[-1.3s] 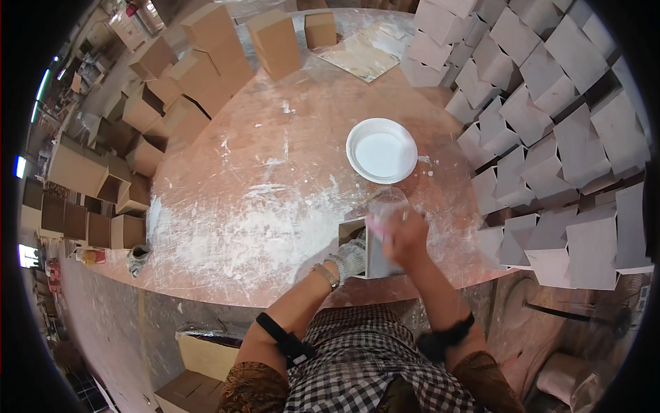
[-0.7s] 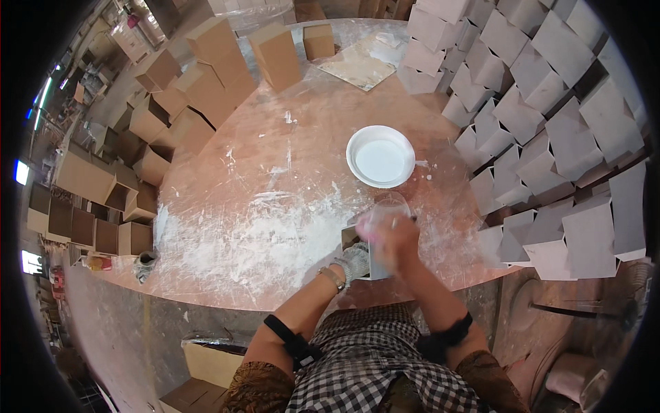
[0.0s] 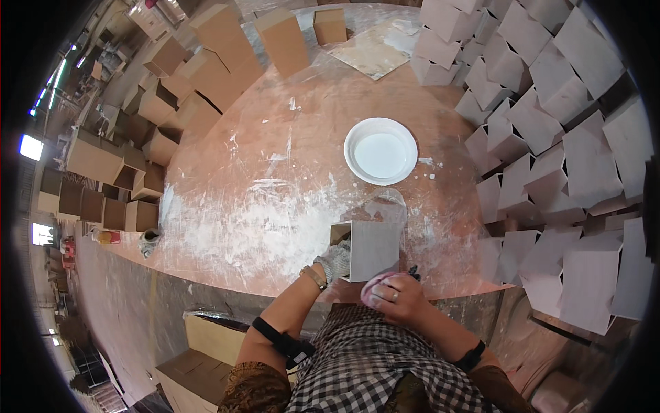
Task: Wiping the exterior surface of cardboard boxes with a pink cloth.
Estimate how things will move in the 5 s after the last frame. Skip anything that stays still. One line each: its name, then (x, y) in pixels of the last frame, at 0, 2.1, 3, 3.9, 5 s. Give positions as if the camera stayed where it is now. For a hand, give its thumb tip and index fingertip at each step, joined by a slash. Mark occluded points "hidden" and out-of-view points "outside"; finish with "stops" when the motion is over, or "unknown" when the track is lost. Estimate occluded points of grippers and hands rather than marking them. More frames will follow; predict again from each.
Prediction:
white-coated open cardboard box: (366, 250) (362, 245) (361, 249) (364, 233) (371, 231)
pink cloth: (378, 288) (382, 233) (422, 271) (372, 248) (366, 275)
left hand: (358, 264)/(363, 246) (352, 257)/(359, 247) (354, 236)/(369, 233) (368, 251)/(372, 239) (369, 245)/(374, 236)
right hand: (384, 298)/(376, 296) (393, 244)/(383, 233) (424, 270)/(424, 257) (378, 251)/(372, 248) (371, 275)/(363, 275)

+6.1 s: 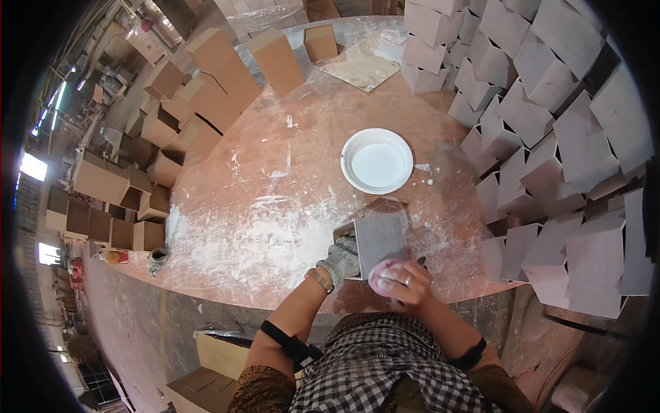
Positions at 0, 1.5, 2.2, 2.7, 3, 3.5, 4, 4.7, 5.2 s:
white-coated open cardboard box: (372, 245) (369, 247) (370, 243) (373, 241) (369, 246) (354, 255) (363, 248) hidden hidden
pink cloth: (386, 277) (379, 269) (373, 277) (360, 285) (414, 286) (409, 235) (350, 309) (438, 265) (422, 269)
right hand: (388, 285)/(380, 281) (386, 266)/(379, 267) (382, 279)/(375, 277) (368, 293)/(358, 292) (413, 291)/(412, 285) (414, 235)/(407, 219) (367, 299)/(358, 289) (453, 253)/(447, 237) (435, 261)/(432, 239)

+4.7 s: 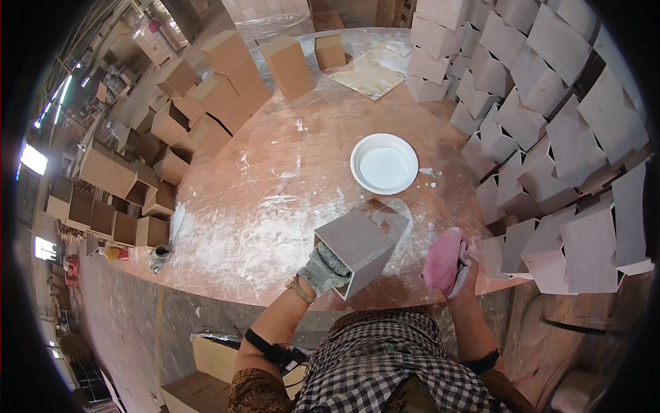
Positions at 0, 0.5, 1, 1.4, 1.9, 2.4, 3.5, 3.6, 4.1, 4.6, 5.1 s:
white-coated open cardboard box: hidden hidden (364, 252) (360, 256) (362, 254) (365, 253) (363, 247) (358, 248) (358, 258) (348, 234) (354, 231)
pink cloth: (443, 261) (429, 264) (392, 230) (389, 290) (383, 233) (362, 312) (425, 280) (426, 281) (428, 277) (433, 279) (433, 287)
right hand: (458, 250)/(452, 235) (442, 257)/(438, 236) (395, 236)/(390, 223) (396, 295)/(388, 289) (388, 233)/(383, 223) (375, 311)/(366, 309) (427, 276)/(431, 262) (428, 276)/(432, 263) (429, 270)/(433, 258) (431, 274)/(434, 263) (435, 278)/(437, 267)

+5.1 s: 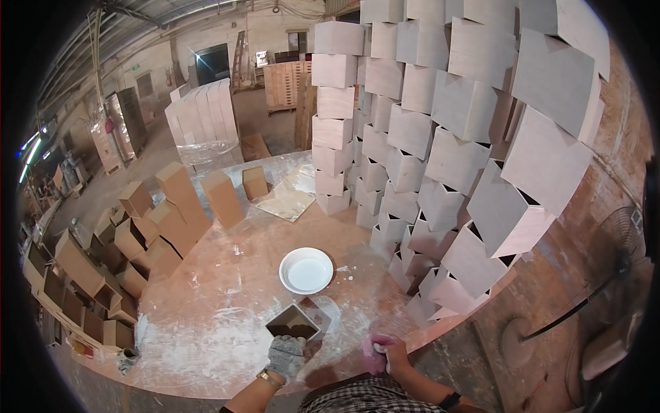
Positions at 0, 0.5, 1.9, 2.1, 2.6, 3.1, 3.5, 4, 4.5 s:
white-coated open cardboard box: (294, 327) (259, 217) (338, 8) stops
pink cloth: (375, 353) (385, 346) hidden hidden hidden hidden hidden (386, 308) (320, 362)
left hand: (307, 353)/(301, 347) (243, 252)/(249, 242) outside (338, 8)/outside (330, 3)/outside (332, 1)/outside (320, 5)/outside (309, 278)/(323, 264) (243, 363)/(245, 349)
right hand: (374, 346)/(373, 337) (382, 340)/(381, 332) (386, 299)/(380, 295) (386, 297)/(382, 293) (386, 298)/(382, 294) (386, 300)/(381, 296) (388, 306)/(384, 301) (393, 299)/(387, 303) (328, 352)/(323, 347)

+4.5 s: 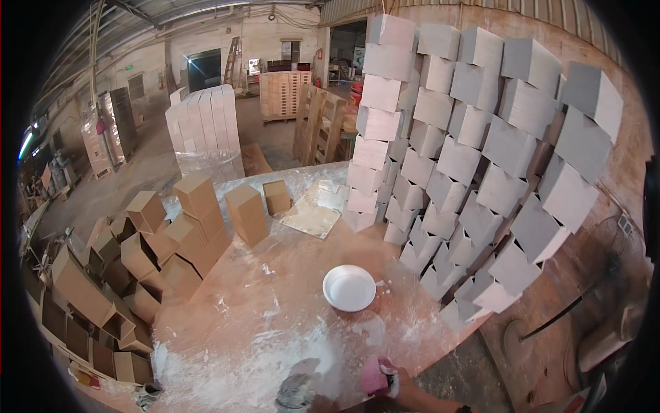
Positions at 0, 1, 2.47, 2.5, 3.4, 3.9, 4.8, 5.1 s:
white-coated open cardboard box: (392, 32) (392, 32) (379, 69) (372, 92) (331, 360) (324, 364) (318, 356) (328, 359)
pink cloth: (376, 375) (394, 354) (410, 327) (411, 332) (363, 358) (360, 360) (348, 355) (351, 392)
left hand: (305, 389)/(308, 376) (238, 215)/(237, 182) (385, 56)/(374, 57) (375, 76)/(367, 77) (313, 352)/(322, 347) (334, 371)/(338, 362) (331, 369)/(336, 366) (333, 365)/(339, 363)
right hand: (384, 364)/(376, 361) (401, 343)/(393, 343) (409, 316)/(400, 315) (409, 319)/(400, 317) (362, 356)/(361, 344) (358, 360)/(358, 349) (354, 360)/(349, 352) (357, 393)/(351, 390)

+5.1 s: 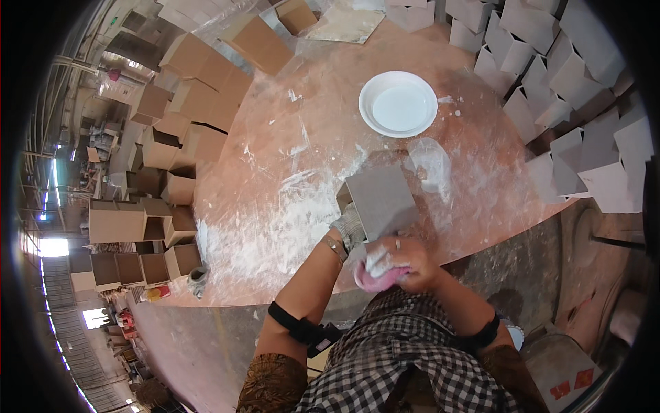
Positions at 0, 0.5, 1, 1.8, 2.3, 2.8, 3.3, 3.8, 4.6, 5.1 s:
white-coated open cardboard box: (377, 203) (377, 197) (379, 203) (379, 203) (371, 199) (379, 200) (366, 213) (355, 145) hidden hidden
pink cloth: (379, 273) (381, 207) (423, 264) (413, 273) (365, 216) (442, 275) (460, 270) (466, 256) (487, 196) hidden
left hand: (379, 214)/(389, 210) (370, 198)/(391, 190) (371, 196)/(387, 192) (385, 209)/(391, 198) (384, 209)/(390, 193) (372, 199)/(385, 193) (375, 265)/(373, 251) (349, 196)/(352, 178) unknown
right hand: (388, 273)/(379, 269) (392, 214)/(378, 202) (424, 268)/(417, 259) (422, 277)/(409, 274) (380, 215)/(364, 210) (444, 282)/(440, 271) (465, 272)/(469, 254) (470, 256)/(471, 238) (486, 194)/(482, 189) (506, 144)/(502, 140)

